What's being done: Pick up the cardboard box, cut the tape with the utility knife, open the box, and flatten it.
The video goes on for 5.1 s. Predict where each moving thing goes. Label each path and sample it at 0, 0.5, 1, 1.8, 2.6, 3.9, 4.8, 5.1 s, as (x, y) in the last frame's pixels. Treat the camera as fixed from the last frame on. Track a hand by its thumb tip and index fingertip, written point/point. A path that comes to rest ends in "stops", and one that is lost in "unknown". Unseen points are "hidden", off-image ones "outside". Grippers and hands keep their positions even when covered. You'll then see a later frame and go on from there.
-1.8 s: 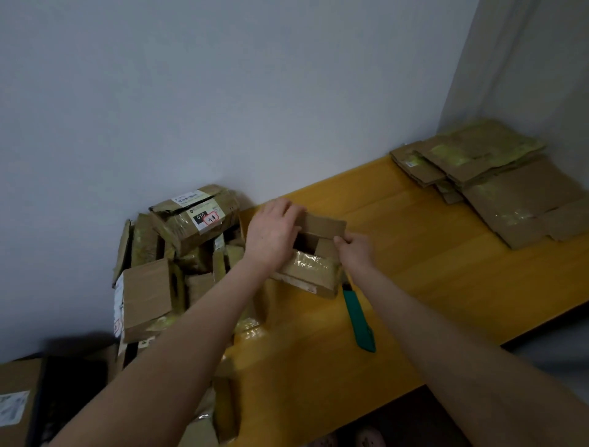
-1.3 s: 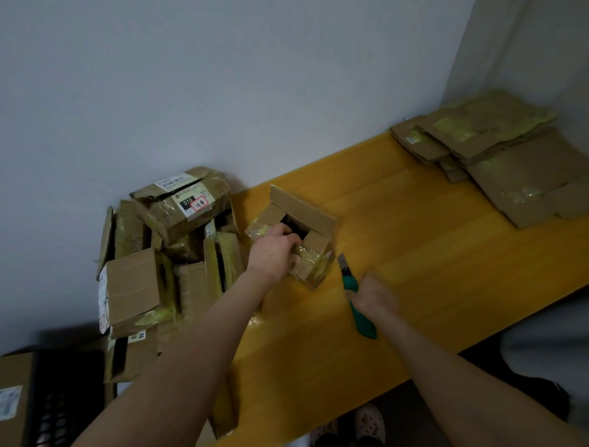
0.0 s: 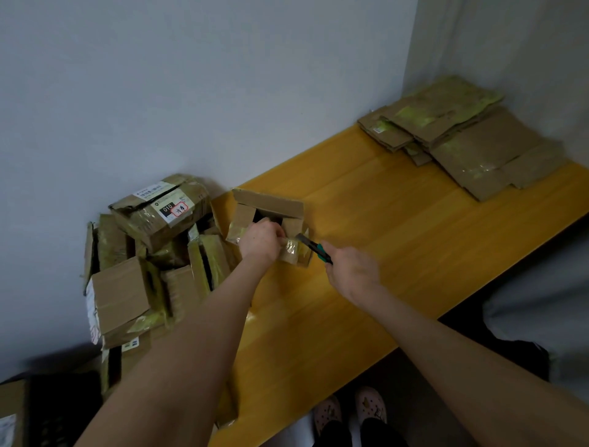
small cardboard box with white shipping label: (271, 229) (272, 228) (270, 221) (272, 216) (271, 225) (292, 225) stops
green utility knife: (329, 261) (325, 263) (325, 255) (325, 256) (326, 266) (321, 298) stops
left hand: (280, 234)/(281, 235) (275, 233)/(279, 237) (275, 228)/(280, 232) (271, 224)/(276, 226) (268, 224)/(273, 226) (287, 240)/(258, 212) (252, 206)/(259, 220) (266, 193)/(266, 208)
right hand: (331, 258)/(322, 238) (319, 260)/(318, 245) (319, 253)/(318, 242) (321, 253)/(319, 237) (317, 253)/(314, 235) (311, 208)/(308, 212) (330, 215)/(345, 164) (315, 194)/(328, 177)

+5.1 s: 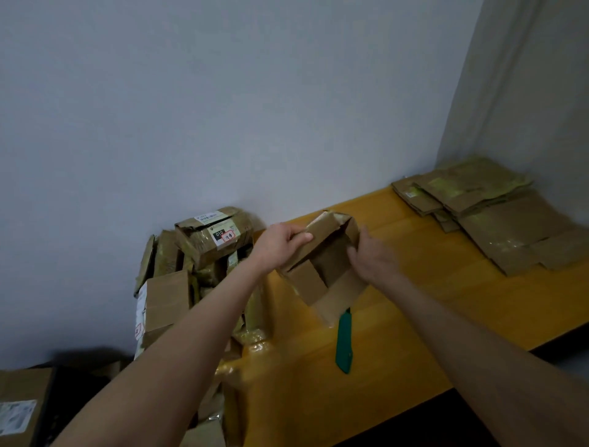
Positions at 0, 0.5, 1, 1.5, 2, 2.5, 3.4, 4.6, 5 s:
small cardboard box with white shipping label: (324, 265) (303, 250) (318, 247) (319, 246) (321, 251) (318, 245) (311, 253) (301, 303) (336, 302)
left hand: (310, 233)/(308, 245) (296, 247)/(262, 242) (264, 227)/(280, 237) (292, 256)/(286, 217) (305, 263)/(281, 205) (289, 223)/(287, 219) (294, 257)/(257, 228) (276, 288)/(262, 273) (309, 299)/(290, 286)
right hand: (349, 241)/(362, 228) (340, 240)/(346, 262) (363, 250)/(361, 243) (345, 246)/(347, 238) (381, 213)/(357, 236) (365, 263)/(345, 231) (355, 240)/(350, 237) (351, 313)/(354, 310) (366, 308)/(375, 289)

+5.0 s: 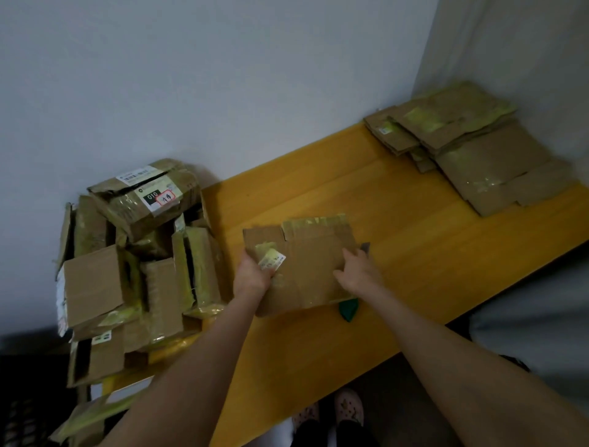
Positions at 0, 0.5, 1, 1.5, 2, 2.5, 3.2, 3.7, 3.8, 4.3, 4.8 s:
small cardboard box with white shipping label: (302, 264) (293, 266) (294, 267) (292, 268) (291, 256) (302, 257) (310, 272) (294, 211) (303, 199) (397, 155) (493, 133)
left hand: (271, 265)/(249, 251) (286, 253)/(276, 230) (289, 261)/(278, 240) (283, 264)/(268, 236) (263, 247)/(234, 244) (283, 194)/(268, 207) (284, 269)/(267, 269) (250, 203)/(244, 197) (255, 194)/(250, 188) (346, 164)/(337, 156) (461, 148)/(453, 139)
right hand: (335, 268)/(345, 245) (294, 258)/(301, 229) (292, 260)/(299, 236) (303, 262)/(307, 234) (317, 260)/(343, 233) (310, 215)/(341, 222) (303, 278)/(329, 252) (330, 236)/(370, 225) (334, 219)/(376, 216) (440, 170)/(478, 150) (533, 134)/(552, 112)

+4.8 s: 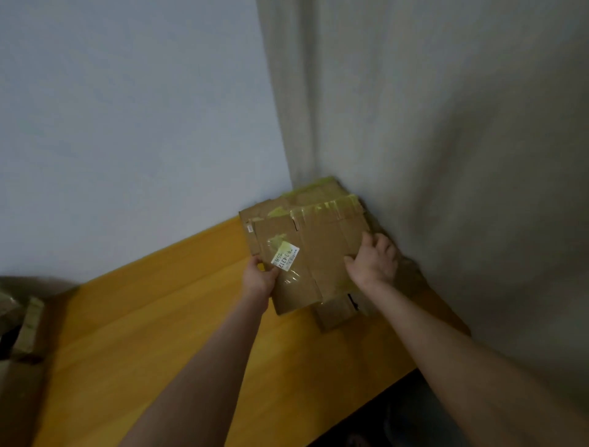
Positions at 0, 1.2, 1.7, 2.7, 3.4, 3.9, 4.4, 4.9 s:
small cardboard box with white shipping label: (311, 252) (350, 261) stops
green utility knife: (184, 425) (184, 425) (184, 425) (184, 425) (184, 425) (190, 415) (120, 425) (85, 432)
narrow cardboard box with yellow tape: outside outside outside outside (52, 379) (87, 380) (41, 408) (33, 409)
left hand: (277, 268)/(270, 259) (141, 380)/(123, 346) outside outside (29, 375)/(51, 350) (96, 412)/(91, 349) (36, 440)/(45, 374) (22, 442)/(41, 379)
right hand: (347, 254)/(367, 230) (180, 345)/(185, 311) outside (16, 373)/(24, 393) (70, 367)/(61, 376) (155, 435)/(183, 406) (110, 422)/(134, 404) (66, 434)/(88, 404)

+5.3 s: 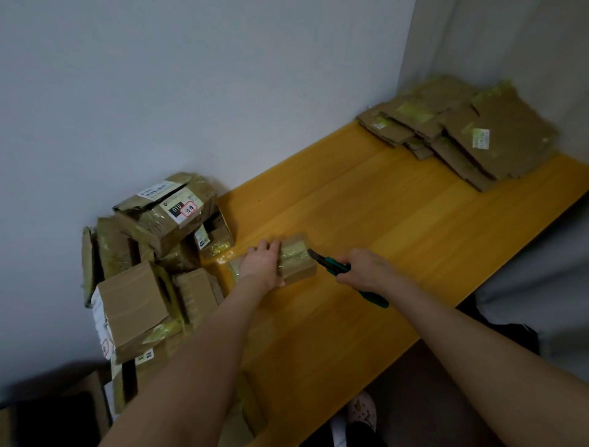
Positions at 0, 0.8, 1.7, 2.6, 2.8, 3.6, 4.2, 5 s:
green utility knife: (347, 277) (316, 272) (338, 258) (356, 268) (357, 274) (323, 260) (308, 241) (312, 266)
narrow cardboard box with yellow tape: (274, 263) (288, 267) (274, 257) (274, 257) (280, 254) (282, 267) (277, 256) (284, 245)
left hand: (283, 282)/(277, 238) (302, 269)/(266, 249) (270, 273)/(271, 232) (270, 271)/(271, 229) (286, 277)/(267, 235) (286, 262)/(269, 242) (279, 254)/(260, 248) (285, 238)/(270, 242)
right hand: (339, 273)/(332, 266) (314, 262)/(312, 264) (330, 255)/(326, 237) (343, 268)/(334, 260) (348, 267)/(356, 254) (325, 268)/(330, 265) (312, 239)/(316, 229) (307, 247)/(311, 229)

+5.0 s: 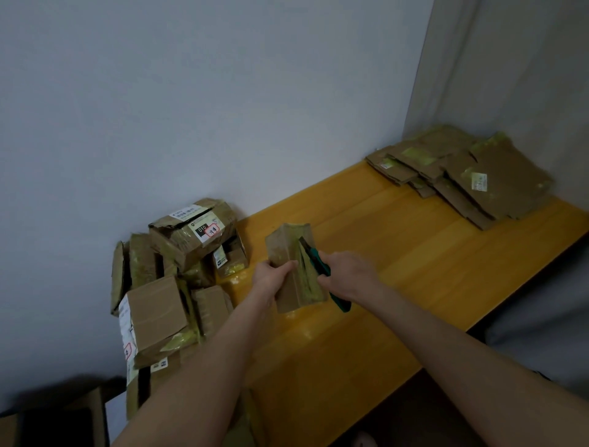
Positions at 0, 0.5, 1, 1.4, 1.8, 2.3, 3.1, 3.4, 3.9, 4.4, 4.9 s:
green utility knife: (325, 275) (333, 286) (337, 294) (345, 304) stops
narrow cardboard box with yellow tape: (296, 267) (260, 245) (291, 280) (290, 274) (290, 280) (297, 286) (297, 275) (304, 275) (297, 270) (297, 250) (294, 258)
left hand: (297, 260)/(283, 264) (267, 241)/(245, 245) (281, 276)/(265, 274) (293, 271)/(261, 252) (286, 278)/(264, 257) (281, 286)/(271, 268) (281, 278)/(266, 243) (280, 261)/(280, 270) (285, 246)/(282, 250) (257, 245)/(227, 224) (244, 258)/(252, 258)
right hand: (318, 269)/(321, 254) (320, 285)/(313, 266) (344, 310)/(343, 296) (288, 263)/(303, 253) (315, 266)/(320, 273) (320, 267)/(315, 271) (314, 265)/(317, 273) (331, 261)/(328, 265) (319, 245)/(351, 220) (337, 237)/(333, 249) (337, 245)/(331, 244)

